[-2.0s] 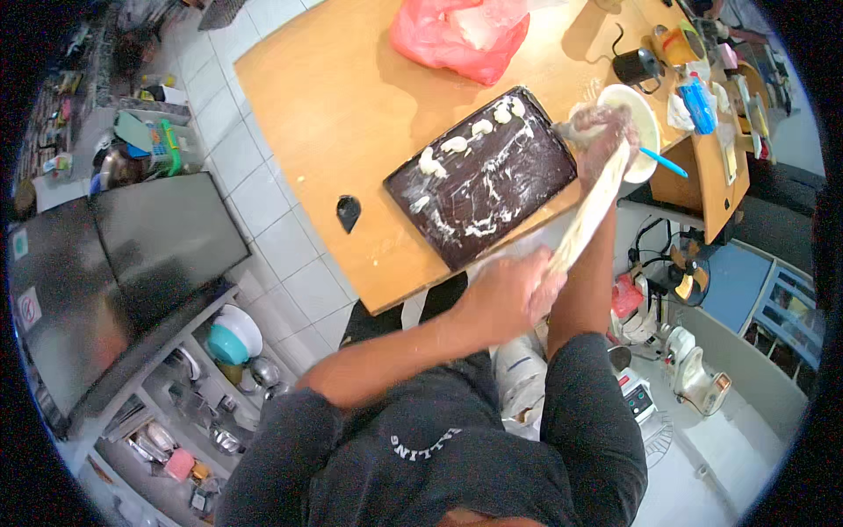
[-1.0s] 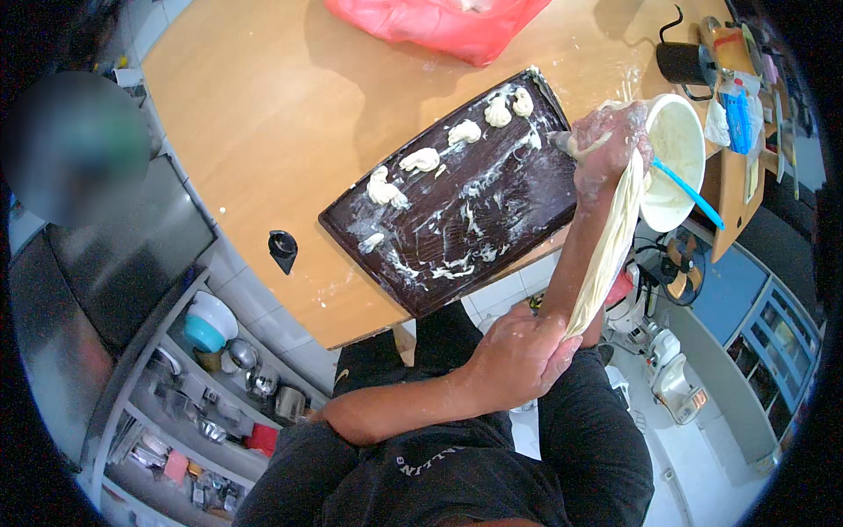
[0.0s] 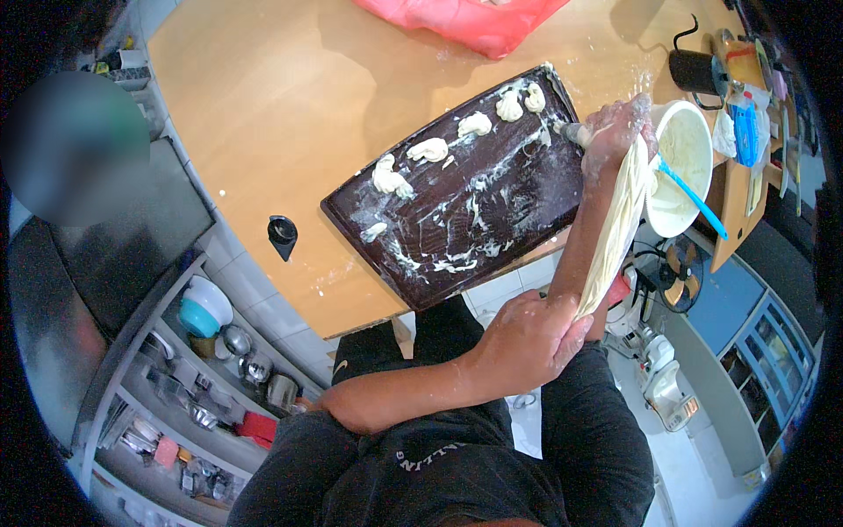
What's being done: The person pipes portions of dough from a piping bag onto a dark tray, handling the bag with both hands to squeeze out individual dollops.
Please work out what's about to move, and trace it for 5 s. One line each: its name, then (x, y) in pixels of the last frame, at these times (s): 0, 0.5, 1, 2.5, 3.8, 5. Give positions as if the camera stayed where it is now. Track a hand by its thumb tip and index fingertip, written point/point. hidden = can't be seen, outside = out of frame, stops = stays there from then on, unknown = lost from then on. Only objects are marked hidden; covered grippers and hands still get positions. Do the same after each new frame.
dough-filled piping bag: (624, 211) (630, 237) (713, 277) (655, 234) (635, 227) (632, 215)
left hand: (585, 324)/(569, 314) (613, 367)/(595, 354) (747, 375)/(717, 356) (678, 363)/(648, 353) (608, 368)/(592, 359) (609, 357)/(591, 350)
right hand: (634, 96)/(616, 115) (589, 132)/(596, 139) (656, 231)/(674, 187) (614, 126)/(590, 137) (623, 96)/(602, 117) (626, 91)/(603, 113)

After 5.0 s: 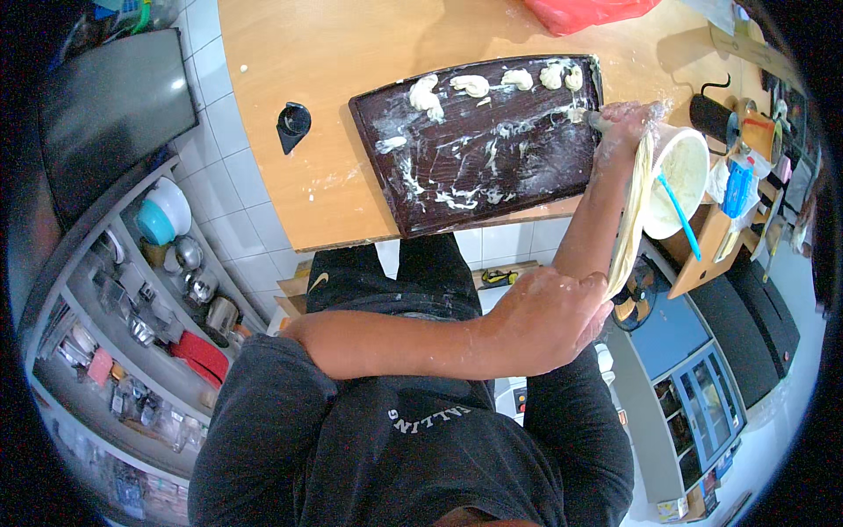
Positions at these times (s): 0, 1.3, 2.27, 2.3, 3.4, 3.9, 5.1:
dough-filled piping bag: (637, 198) (638, 208) (652, 210) (654, 211) (682, 261) (654, 222) (628, 196)
left hand: (603, 310)/(586, 301) (600, 329)/(579, 320) (611, 327)/(589, 320) (612, 328)/(589, 321) (592, 372)/(571, 360) (588, 350)/(567, 339) (592, 322)/(575, 309)
right hand: (653, 104)/(628, 114) (653, 103)/(629, 110) (675, 117)/(653, 116) (676, 118)/(655, 117) (737, 173)/(702, 168) (680, 110)/(650, 113) (622, 95)/(614, 82)

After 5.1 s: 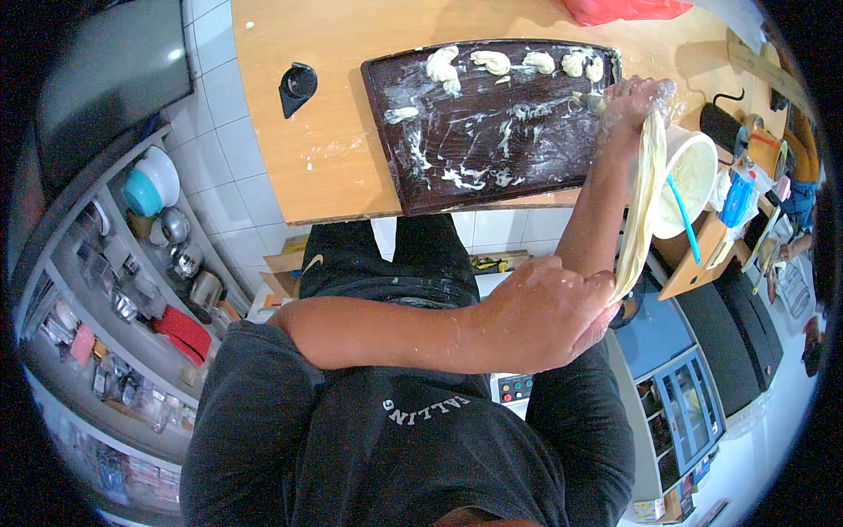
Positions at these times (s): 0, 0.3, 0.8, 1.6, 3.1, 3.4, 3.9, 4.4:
dough-filled piping bag: (645, 191) (648, 194) (625, 199) (633, 190) (677, 228) (673, 221) (649, 209) (640, 206)
left hand: (606, 316)/(589, 301) (607, 318)/(591, 304) (582, 332)/(574, 312) (593, 310)/(580, 295) (599, 376)/(581, 364) (597, 365)/(576, 352) (594, 348)/(573, 334) (594, 334)/(572, 322)
right hand: (642, 92)/(635, 79) (665, 103)/(652, 87) (634, 84)/(613, 94) (631, 86)/(623, 93) (722, 127)/(679, 133) (718, 120)/(677, 128) (677, 96)/(648, 108) (642, 107)/(629, 106)

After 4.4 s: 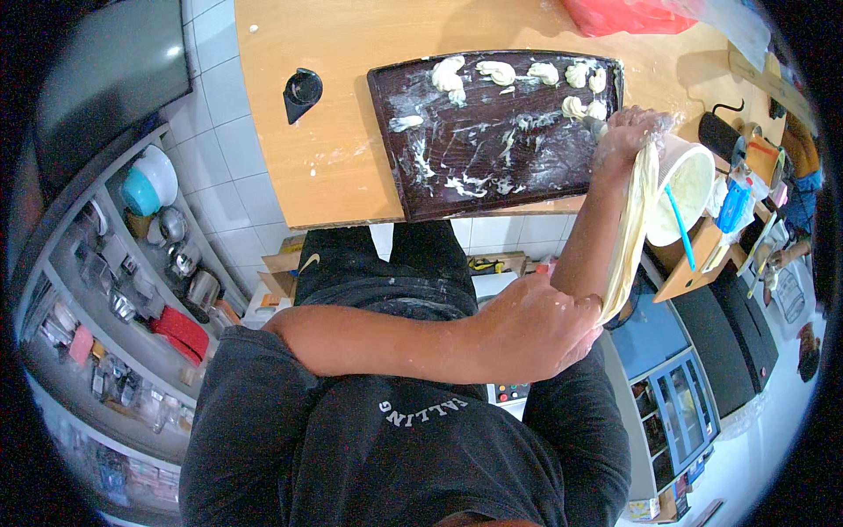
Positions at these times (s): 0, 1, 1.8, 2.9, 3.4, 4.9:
dough-filled piping bag: (637, 217) (659, 237) (666, 248) (623, 233) (614, 218) (604, 213)
left hand: (591, 340)/(570, 329) (584, 368)/(569, 354) (582, 378)/(564, 367) (562, 377)/(552, 360) (569, 360)/(548, 348) (569, 386)/(561, 365)
right hand: (642, 117)/(629, 116) (702, 131)/(665, 149) (715, 149)/(676, 161) (624, 101)/(602, 109) (609, 85)/(600, 97) (548, 98)/(576, 90)

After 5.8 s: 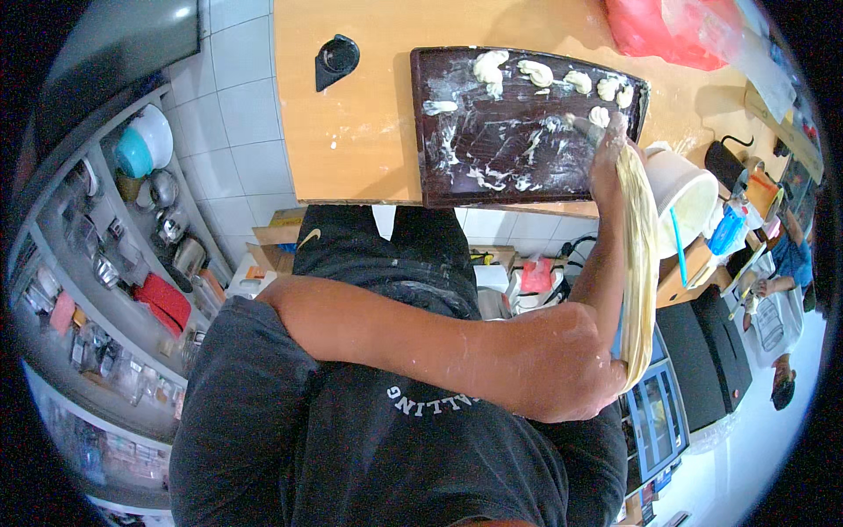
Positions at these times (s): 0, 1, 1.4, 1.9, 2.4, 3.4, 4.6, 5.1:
dough-filled piping bag: (640, 244) (635, 231) (630, 226) (627, 226) (625, 226) (618, 228) (613, 232) (606, 236)
left hand: (588, 394)/(584, 375) (595, 366)/(592, 349) (589, 363)/(583, 345) (588, 360)/(574, 346) (586, 359)/(575, 343) (582, 357)/(564, 343) (575, 359)/(562, 345) (575, 363)/(560, 349)
right hand: (613, 120)/(599, 135) (614, 121)/(602, 126) (609, 113)/(592, 127) (605, 115)/(599, 119) (601, 119)/(591, 124) (604, 124)/(593, 127) (605, 133)/(598, 128) (612, 138)/(595, 138)

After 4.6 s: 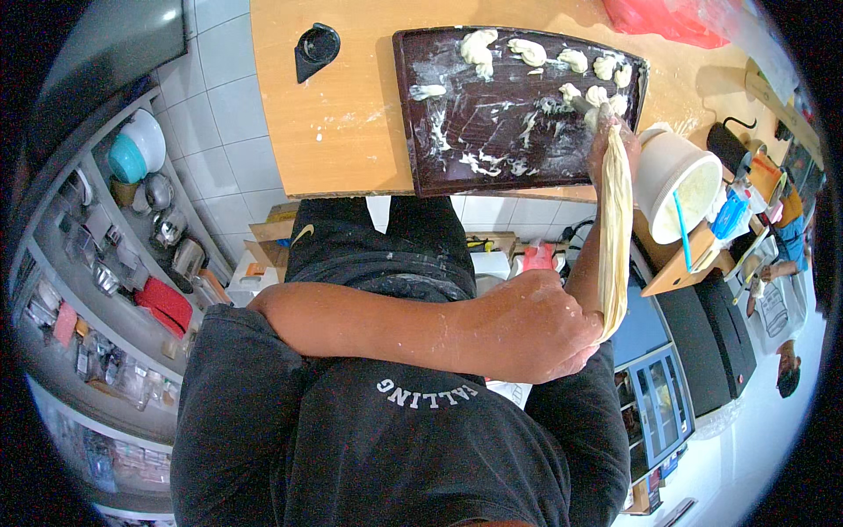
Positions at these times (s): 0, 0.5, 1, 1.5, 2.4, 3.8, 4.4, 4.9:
dough-filled piping bag: (615, 217) (609, 221) (605, 224) (606, 231) (643, 300) (542, 426) (511, 411) (452, 425)
left hand: (578, 353)/(564, 339) (578, 357)/(562, 343) (581, 359)/(565, 343) (580, 369)/(566, 353) (563, 467)/(557, 451) (530, 450)/(528, 410) (511, 440)/(502, 388) (474, 443)/(464, 403)
right hand: (604, 113)/(596, 108) (611, 118)/(593, 119) (607, 117)/(599, 120) (607, 121)/(605, 132) (650, 162)/(643, 159) (563, 110)/(576, 88) (595, 123)/(608, 102) (629, 130)/(643, 109)

